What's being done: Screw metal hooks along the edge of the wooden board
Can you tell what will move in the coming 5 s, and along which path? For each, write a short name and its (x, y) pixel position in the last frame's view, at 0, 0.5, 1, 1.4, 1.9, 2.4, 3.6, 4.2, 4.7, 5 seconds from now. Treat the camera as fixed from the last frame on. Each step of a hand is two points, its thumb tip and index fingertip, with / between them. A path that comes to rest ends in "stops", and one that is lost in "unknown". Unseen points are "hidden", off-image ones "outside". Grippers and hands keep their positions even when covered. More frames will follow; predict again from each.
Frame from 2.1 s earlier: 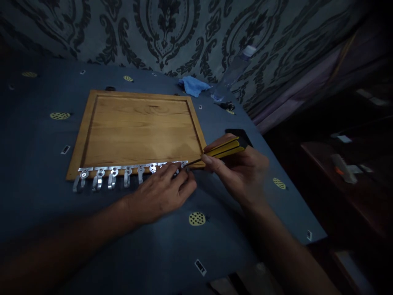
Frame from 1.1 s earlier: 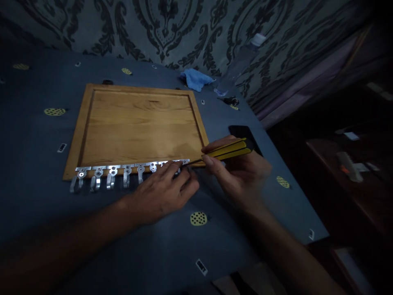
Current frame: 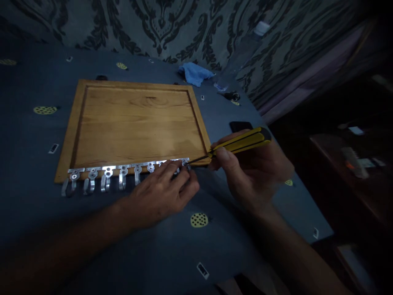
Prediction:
yellow and black screwdriver: (230, 145) (228, 146) (224, 143) (227, 150) (223, 150) (223, 146) (228, 146) (228, 147) (234, 149) (226, 150)
right hand: (211, 147)/(216, 150) (206, 151)/(218, 152) (207, 149)/(209, 135) (199, 156)/(213, 154) (199, 152)/(205, 153) (209, 149)/(204, 136) (214, 148)/(214, 144) (208, 152)/(214, 142) (204, 151)/(223, 151) (198, 154)/(212, 152)

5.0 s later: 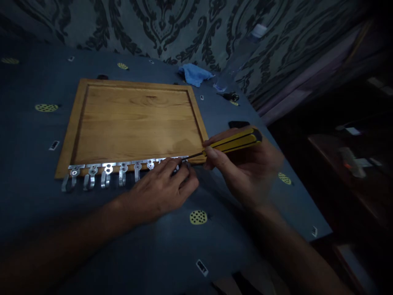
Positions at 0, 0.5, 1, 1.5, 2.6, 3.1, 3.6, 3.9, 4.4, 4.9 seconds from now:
yellow and black screwdriver: (225, 145) (226, 141) (228, 138) (227, 144) (226, 148) (226, 143) (222, 141) (231, 139) (225, 144) (225, 146)
right hand: (198, 149)/(211, 147) (214, 141)/(216, 133) (220, 137)/(219, 133) (209, 146)/(222, 145) (208, 149)/(213, 147) (209, 140)/(215, 143) (200, 147)/(208, 132) (210, 139)/(218, 134) (196, 153)/(208, 141) (203, 156)/(204, 144)

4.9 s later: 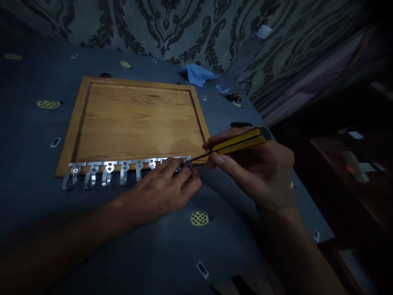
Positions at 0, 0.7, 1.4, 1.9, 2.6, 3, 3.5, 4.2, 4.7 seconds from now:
right hand: (207, 156)/(208, 144) (199, 145)/(216, 146) (221, 139)/(221, 136) (223, 139)/(223, 142) (214, 145)/(216, 145) (208, 153)/(211, 152) (201, 151)/(218, 154) (201, 151)/(209, 147) (209, 148)/(211, 142)

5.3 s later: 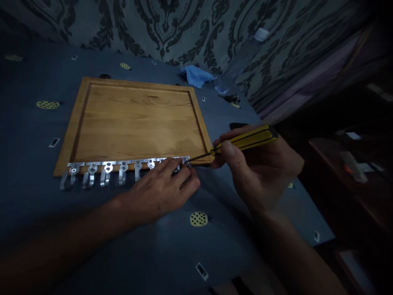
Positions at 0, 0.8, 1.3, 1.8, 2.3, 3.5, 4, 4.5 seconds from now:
right hand: (217, 141)/(219, 138) (208, 149)/(212, 146) (216, 145)/(221, 141) (215, 146)/(215, 140) (214, 144)/(214, 143) (213, 145)/(220, 150) (215, 143)/(223, 148) (211, 145)/(220, 148)

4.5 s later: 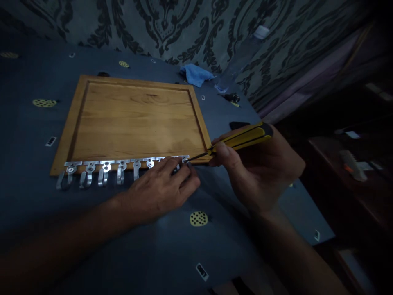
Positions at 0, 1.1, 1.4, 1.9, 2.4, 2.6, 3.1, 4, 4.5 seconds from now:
yellow and black screwdriver: (232, 143) (227, 140) (228, 142) (245, 138) (224, 143) (234, 141) (232, 140) (230, 146) (237, 143)
right hand: (211, 143)/(220, 146) (210, 147)/(210, 133) (210, 145)/(212, 142) (225, 138)/(229, 133) (206, 146)/(207, 143) (212, 142)/(217, 138) (213, 142)/(216, 139) (200, 150)/(221, 155) (219, 139)/(225, 147)

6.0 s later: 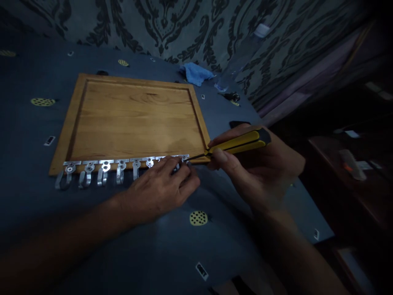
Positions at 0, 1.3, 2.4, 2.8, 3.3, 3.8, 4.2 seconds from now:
right hand: (207, 149)/(213, 146) (201, 146)/(211, 150) (200, 148)/(208, 147) (204, 146)/(211, 149) (208, 143)/(212, 149) (200, 151)/(209, 144) (199, 152)/(209, 146)

